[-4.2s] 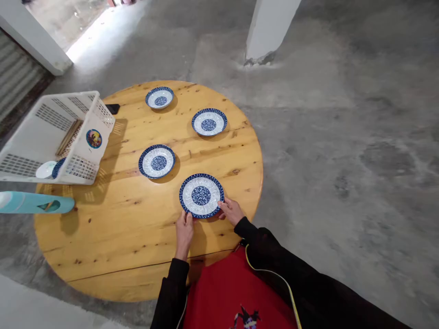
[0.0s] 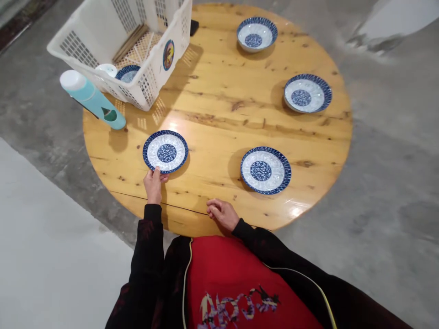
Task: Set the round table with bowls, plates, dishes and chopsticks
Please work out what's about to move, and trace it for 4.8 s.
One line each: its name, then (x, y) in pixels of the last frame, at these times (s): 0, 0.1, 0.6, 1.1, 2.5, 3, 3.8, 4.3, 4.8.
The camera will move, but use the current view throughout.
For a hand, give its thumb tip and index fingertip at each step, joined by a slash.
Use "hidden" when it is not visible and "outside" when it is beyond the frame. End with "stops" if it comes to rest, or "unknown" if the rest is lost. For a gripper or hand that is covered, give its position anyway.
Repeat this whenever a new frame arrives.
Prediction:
left hand: (160, 166)/(160, 171) (160, 166)/(160, 170) (159, 168)/(159, 170) (158, 170)/(159, 170) (159, 171)/(159, 173) (155, 173)/(158, 176) (175, 184)/(177, 184) (167, 170)/(167, 169) (195, 185)/(188, 182)
right hand: (210, 209)/(206, 207) (212, 212)/(209, 209) (210, 212)/(207, 208) (209, 212)/(207, 209) (209, 212)/(208, 210) (210, 208)/(207, 206) (222, 211)/(220, 209) (238, 212)/(235, 210) (235, 209)/(233, 208)

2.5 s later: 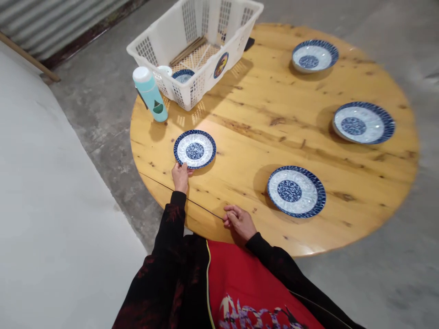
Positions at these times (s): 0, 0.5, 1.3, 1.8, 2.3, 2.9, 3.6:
left hand: (188, 162)/(187, 164) (184, 163)/(186, 166) (201, 177)/(201, 178) (195, 163)/(195, 163) (218, 183)/(213, 179) (230, 194)/(229, 185) (232, 194)/(232, 188)
right hand: (227, 213)/(225, 211) (228, 210)/(225, 207) (239, 216)/(237, 213) (257, 221)/(253, 219) (253, 218)/(251, 217) (288, 232)/(284, 228) (306, 287)/(297, 279)

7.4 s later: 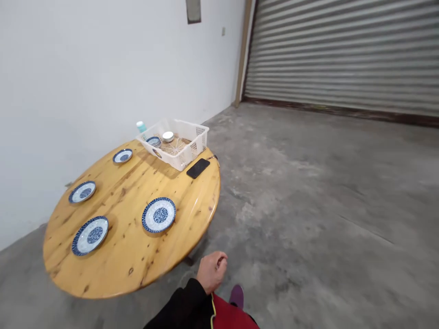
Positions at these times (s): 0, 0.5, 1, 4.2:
blue and white patterned bowl: (154, 142) (154, 142) (154, 142) (136, 182)
blue and white patterned bowl: hidden hidden (158, 136) (140, 184)
stack of blue and white bowls: (154, 145) (154, 145) (154, 145) (145, 186)
left hand: (223, 261)/(228, 264) (217, 229)/(221, 231) (199, 187)/(203, 188) (140, 186)/(141, 188)

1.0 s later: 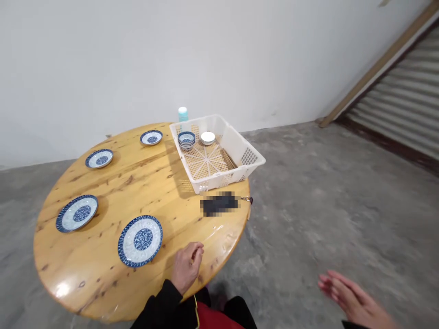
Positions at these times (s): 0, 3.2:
blue and white patterned bowl: (187, 139) (143, 186)
blue and white patterned bowl: (187, 143) (140, 188)
stack of blue and white bowls: (187, 145) (147, 190)
left hand: (199, 250)/(204, 250) (140, 190)/(142, 191)
right hand: (330, 276)/(328, 274) (149, 189)/(147, 188)

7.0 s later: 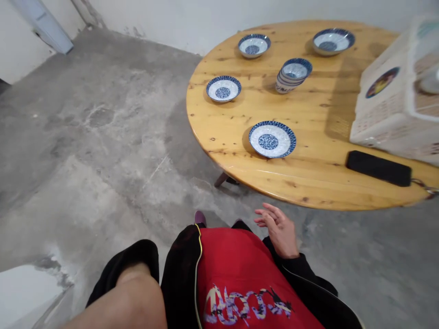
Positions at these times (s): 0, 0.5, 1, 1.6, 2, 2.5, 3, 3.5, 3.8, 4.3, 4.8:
blue and white patterned bowl: (296, 70) (296, 70) (296, 70) (296, 70) (296, 70) (293, 67) (315, 62) (277, 133) (274, 133) stops
right hand: (263, 211)/(263, 206) (250, 203)/(250, 200) (260, 158)/(255, 161) (294, 97)/(289, 99) (311, 68)/(306, 72) (305, 64)/(304, 67) (323, 63)/(327, 60) (287, 132)/(291, 136) (283, 133)/(286, 138) (293, 132)/(298, 138) (310, 93)/(311, 94)

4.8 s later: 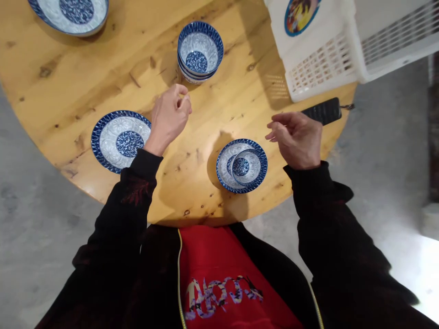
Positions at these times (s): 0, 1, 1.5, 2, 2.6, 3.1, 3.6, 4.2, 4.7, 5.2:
blue and white patterned bowl: (200, 49) (195, 55) (217, 29) (192, 184) (191, 244) (187, 275) (93, 278) (106, 182) (119, 153) (112, 153)
left hand: (185, 99)/(189, 98) (179, 52)/(175, 49) (188, 34)/(188, 7) (178, 182)/(182, 169) (173, 246)/(176, 237) (168, 273)/(173, 264) (74, 274)/(89, 256) (80, 172)/(91, 182) (101, 142)/(107, 151) (91, 134)/(99, 144)
right hand: (272, 126)/(271, 124) (214, 61)/(214, 63) (222, 56)/(229, 63) unknown

